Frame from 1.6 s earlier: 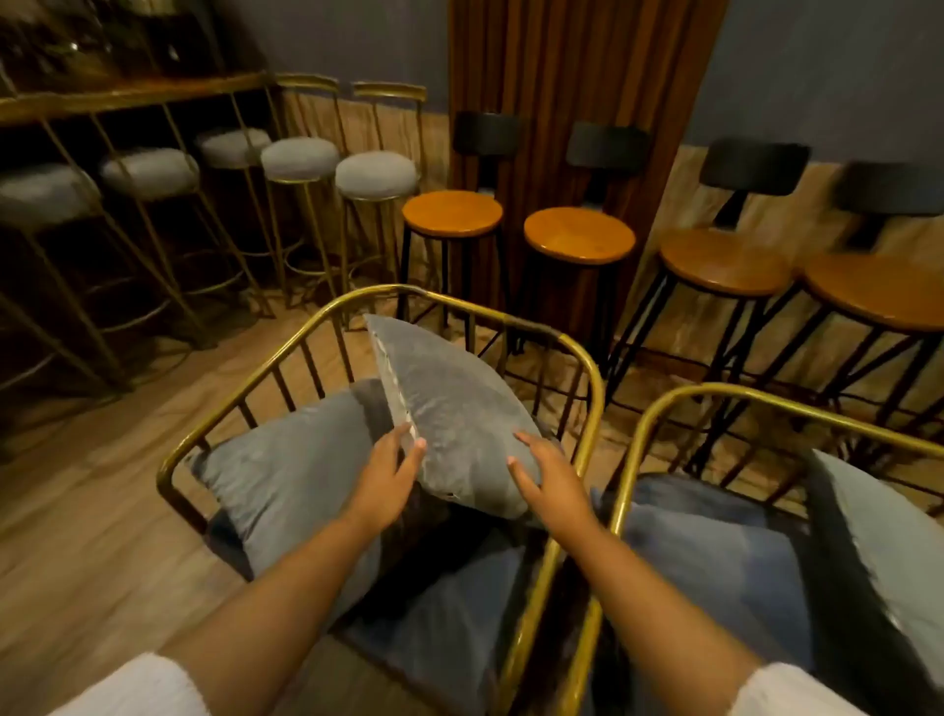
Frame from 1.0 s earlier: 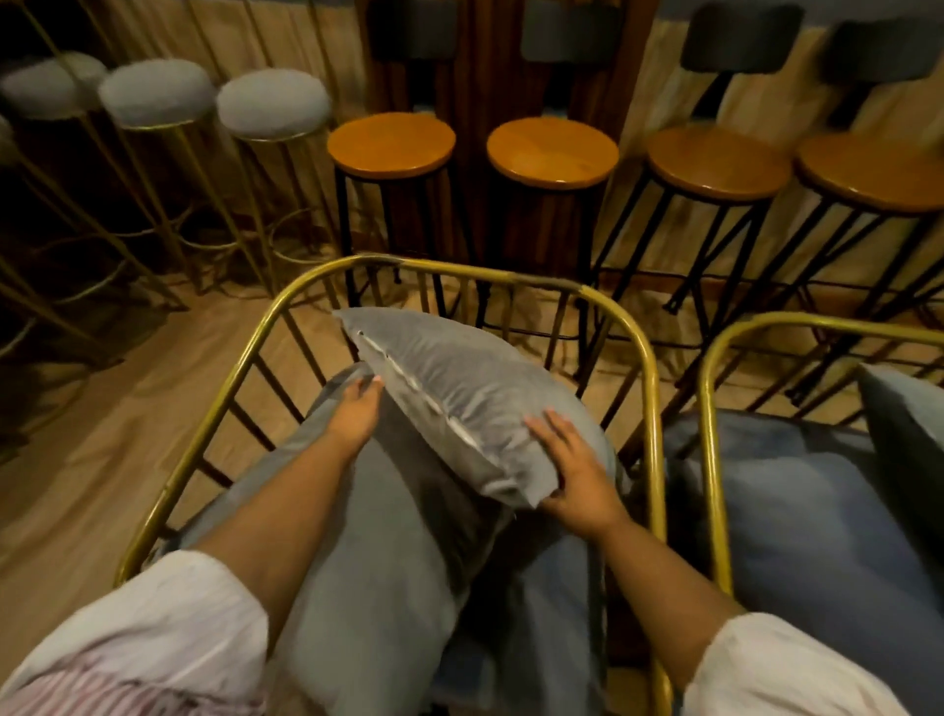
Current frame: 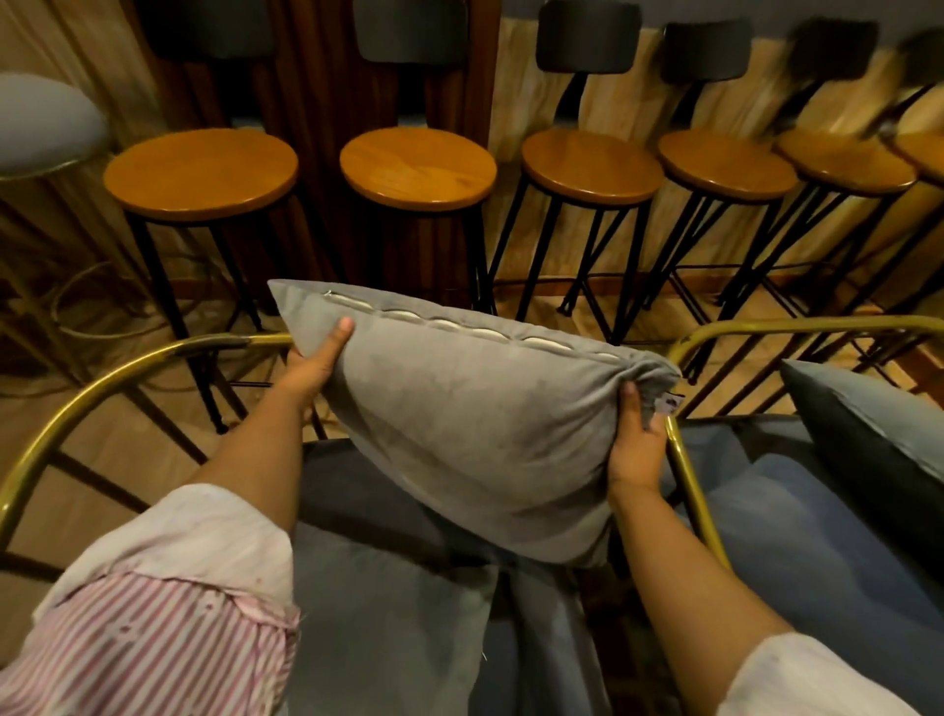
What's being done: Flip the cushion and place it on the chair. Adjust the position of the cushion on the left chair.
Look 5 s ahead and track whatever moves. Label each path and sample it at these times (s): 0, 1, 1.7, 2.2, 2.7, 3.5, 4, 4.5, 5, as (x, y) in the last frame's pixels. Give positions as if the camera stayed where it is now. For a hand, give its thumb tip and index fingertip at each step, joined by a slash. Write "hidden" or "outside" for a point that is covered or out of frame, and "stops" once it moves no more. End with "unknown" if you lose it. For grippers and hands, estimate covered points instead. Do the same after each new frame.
grey square cushion: (475, 416) (418, 490) (563, 413) (803, 398) (728, 489) (706, 455) (773, 421) stops
grey square cushion: (376, 605) (376, 605) (376, 605) (376, 605) (376, 605) (376, 605) (376, 605) (376, 605) outside
left hand: (345, 319)/(310, 335) (225, 455)/(183, 415) (614, 209)/(421, 196) outside outside/(858, 422) outside/(853, 448) (786, 583)/(694, 513) outside outside
right hand: (623, 379)/(620, 390) (639, 484)/(624, 448) outside outside outside outside (845, 557)/(798, 479) outside/(420, 665) outside/(465, 689)

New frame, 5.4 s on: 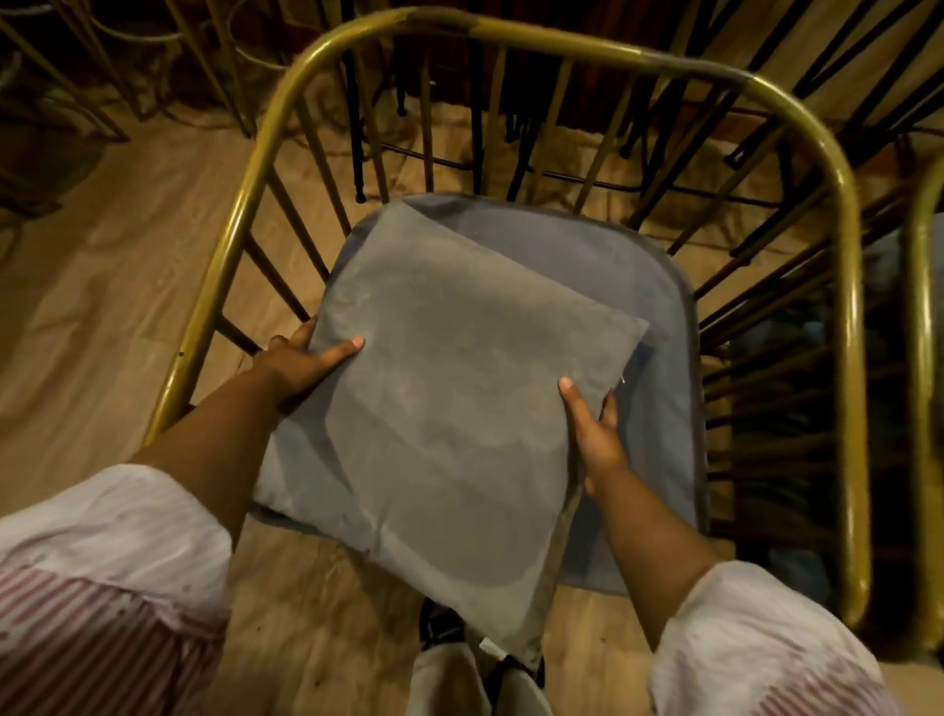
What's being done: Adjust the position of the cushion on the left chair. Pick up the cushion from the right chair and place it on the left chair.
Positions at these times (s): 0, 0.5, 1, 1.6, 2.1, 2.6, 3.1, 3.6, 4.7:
grey square cushion: (929, 295) (929, 295) (929, 295) (929, 295) (929, 295) (884, 326) (853, 354) (891, 358) outside
grey square cushion: (450, 413) (507, 401) (503, 423) (506, 427) (527, 342) stops
left hand: (363, 334)/(317, 314) (432, 387)/(370, 342) (424, 417)/(377, 360) (471, 390)/(409, 371) outside outside outside outside outside
right hand: (560, 383)/(599, 381) (618, 376)/(662, 345) (612, 404)/(652, 373) (637, 406)/(641, 405) outside outside outside outside outside

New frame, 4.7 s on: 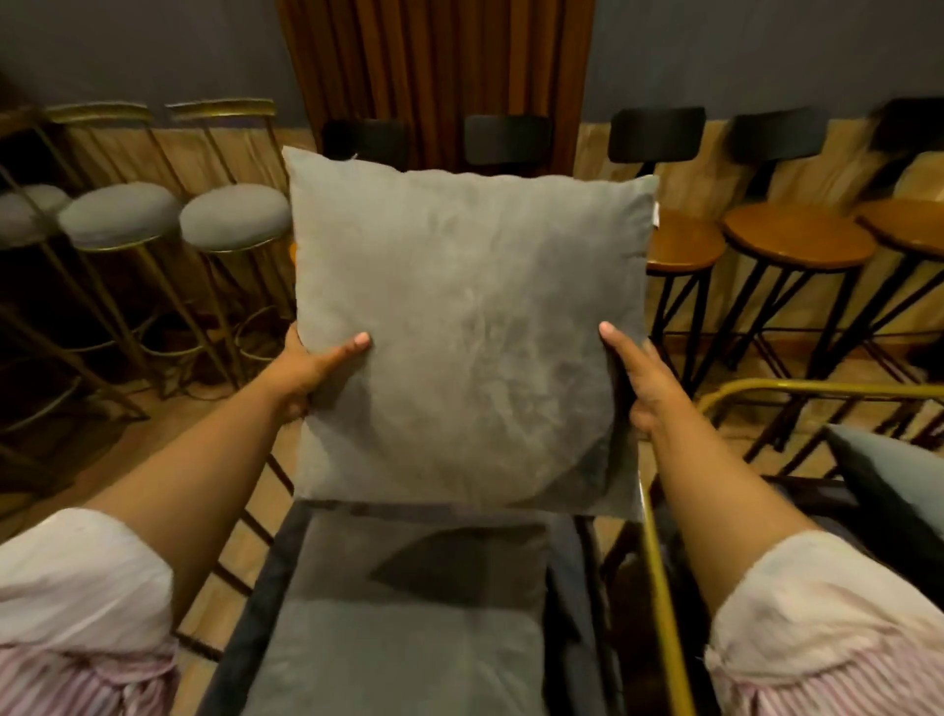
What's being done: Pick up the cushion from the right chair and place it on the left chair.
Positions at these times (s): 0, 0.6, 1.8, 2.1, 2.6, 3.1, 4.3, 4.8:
grey square cushion: (472, 337) (431, 387) (433, 420) stops
grey square cushion: (900, 487) (900, 487) (900, 487) (900, 487) (900, 487) outside (904, 543) (580, 562)
left hand: (367, 327)/(314, 313) (351, 402)/(303, 392) (561, 473)/(540, 485) (889, 573)/(861, 603) outside outside outside (695, 595)/(539, 559)
right hand: (596, 328)/(602, 321) (493, 405)/(531, 388) (646, 498)/(650, 481) outside outside outside outside (919, 550)/(854, 508)

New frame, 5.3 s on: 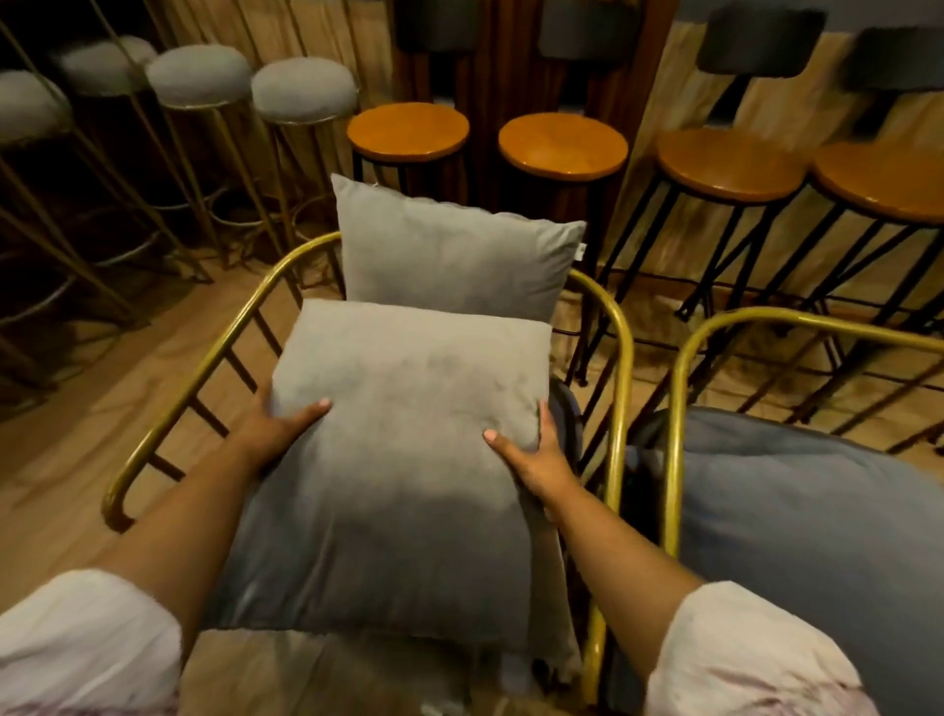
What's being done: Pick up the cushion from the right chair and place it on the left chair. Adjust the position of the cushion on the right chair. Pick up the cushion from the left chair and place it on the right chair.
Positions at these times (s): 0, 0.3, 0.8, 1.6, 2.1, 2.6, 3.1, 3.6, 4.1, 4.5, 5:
grey square cushion: (406, 472) (419, 473) (351, 433) (351, 433) (351, 433) (351, 433) (351, 433) (351, 433) (351, 433) (351, 433) (412, 476)
blue-grey square cushion: (811, 546) (811, 546) (811, 546) (716, 614) (739, 647) (814, 680) (812, 684) (828, 687) (829, 624) stops
left hand: (331, 399)/(277, 374) (331, 405)/(277, 391) (580, 419)/(553, 389) (745, 566)/(674, 568) (810, 580)/(715, 552) (902, 658)/(760, 596) (917, 706)/(788, 580) outside/(802, 590) (920, 682)/(836, 621) (715, 579)/(657, 528) (343, 402)/(294, 383)
right hand: (482, 433)/(532, 398) (472, 441)/(523, 405) (687, 455)/(688, 438) outside outside outside outside outside outside (751, 534)/(740, 510) (477, 421)/(522, 413)

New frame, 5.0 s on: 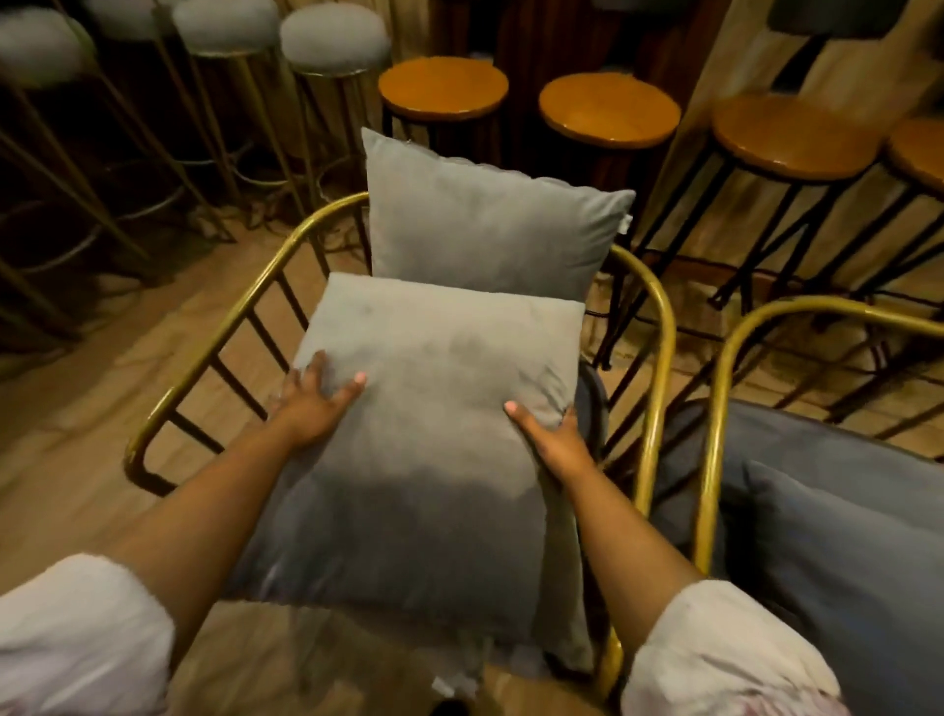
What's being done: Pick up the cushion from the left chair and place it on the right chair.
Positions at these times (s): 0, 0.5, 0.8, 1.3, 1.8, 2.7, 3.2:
grey square cushion: (428, 450) (444, 465) (453, 426) (661, 375) (881, 347) (803, 386) (804, 390)
left hand: (368, 372)/(318, 348) (323, 381)/(291, 371) (325, 341)/(294, 326) (745, 286)/(655, 222) outside (923, 362)/(848, 333) (930, 365)/(842, 331)
right hand: (509, 401)/(552, 394) (509, 413)/(559, 399) (559, 401)/(592, 380) outside outside outside outside

